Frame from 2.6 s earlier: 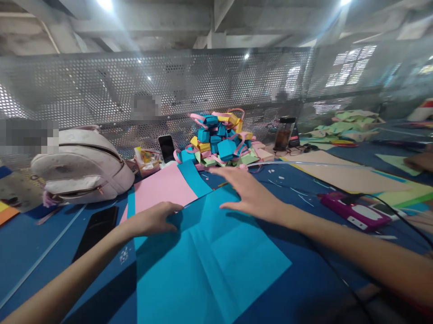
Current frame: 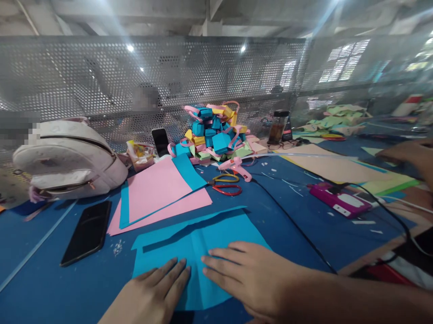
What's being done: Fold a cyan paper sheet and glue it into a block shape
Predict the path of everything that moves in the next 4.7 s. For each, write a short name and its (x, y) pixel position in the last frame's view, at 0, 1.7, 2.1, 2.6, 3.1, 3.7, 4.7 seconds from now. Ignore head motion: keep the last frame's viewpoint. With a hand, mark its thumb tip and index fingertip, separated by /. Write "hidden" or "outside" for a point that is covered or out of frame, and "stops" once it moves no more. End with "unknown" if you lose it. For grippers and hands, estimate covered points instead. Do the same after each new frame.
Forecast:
creased cyan paper sheet: (200, 257) (191, 246) (190, 234) (190, 210) (190, 212) (196, 215) (195, 213)
left hand: (173, 288)/(191, 271) (161, 248)/(155, 250) (184, 206)/(181, 203) (174, 194)/(173, 192) (175, 199)/(173, 198) (177, 206)/(177, 197) (172, 202)/(171, 194)
right hand: (230, 299)/(205, 274) (252, 240)/(247, 223) (250, 218)/(241, 231) (217, 202)/(210, 178) (218, 206)/(203, 184) (221, 206)/(204, 185) (222, 205)/(206, 183)

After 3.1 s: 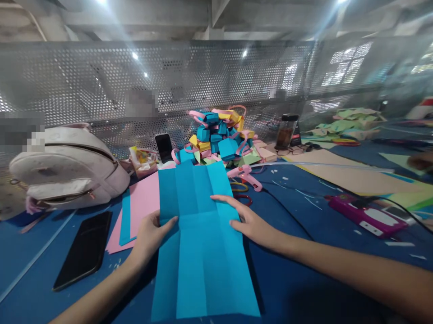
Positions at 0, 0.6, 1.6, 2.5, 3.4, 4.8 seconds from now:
creased cyan paper sheet: (198, 229) (205, 233) (204, 230) (204, 236) (204, 249) (218, 285)
left hand: (181, 214)/(179, 211) (184, 222)/(183, 210) (178, 218)/(176, 207) (180, 216)/(174, 213) (184, 221)/(182, 212) unknown
right hand: (230, 223)/(212, 197) (233, 222)/(213, 198) (235, 221)/(216, 196) (232, 224)/(212, 201) (230, 237)/(205, 217) (201, 267)/(170, 251)

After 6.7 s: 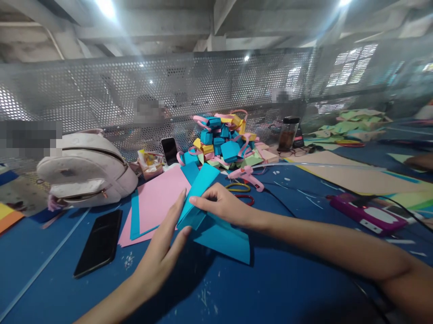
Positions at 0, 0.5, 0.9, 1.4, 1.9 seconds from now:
creased cyan paper sheet: (206, 225) (203, 234) stops
left hand: (190, 226)/(186, 194) (182, 226)/(184, 197) (184, 226)/(187, 200) (181, 223)/(187, 200) (185, 224)/(197, 205)
right hand: (187, 203)/(209, 215) (182, 217)/(186, 227) (181, 220)/(185, 230) (185, 217)/(182, 224) (185, 216)/(182, 205)

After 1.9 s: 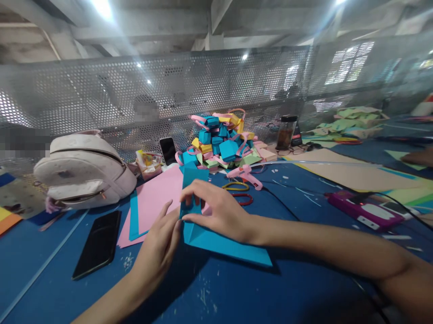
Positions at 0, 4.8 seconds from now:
left hand: (182, 224)/(194, 205) (164, 206)/(167, 193)

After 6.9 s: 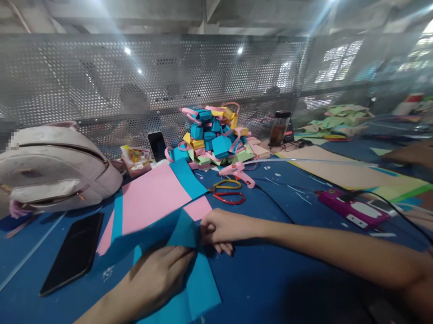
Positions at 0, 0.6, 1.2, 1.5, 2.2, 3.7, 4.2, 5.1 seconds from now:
creased cyan paper sheet: (177, 243) (174, 236) (179, 238) (180, 238) (185, 241) (154, 272) (169, 214) (170, 211)
right hand: (204, 244)/(210, 246) (202, 219)/(207, 225) (205, 223)/(207, 227) (205, 231)/(214, 237) (201, 254)/(201, 248) (134, 223)/(122, 213) (178, 165)/(177, 162) (205, 199)/(207, 189)

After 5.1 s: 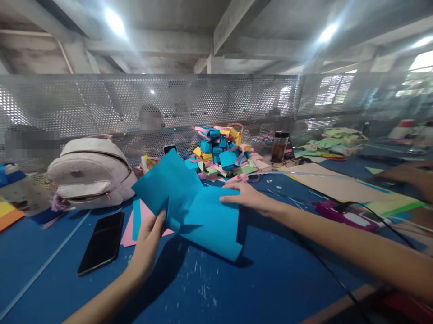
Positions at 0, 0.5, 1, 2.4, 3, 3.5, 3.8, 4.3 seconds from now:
creased cyan paper sheet: (191, 205) (197, 223) (202, 224) (200, 227) stops
left hand: (169, 208)/(175, 214) (177, 214)/(177, 226) (180, 217)/(179, 231) (180, 219)/(181, 230) (180, 220)/(176, 235) stops
right hand: (219, 197)/(219, 192) (206, 202)/(216, 203) (208, 213)/(218, 212) (207, 212)/(224, 215) (207, 215)/(219, 217) (207, 217)/(226, 217) (208, 217)/(224, 216) (209, 211)/(208, 211)

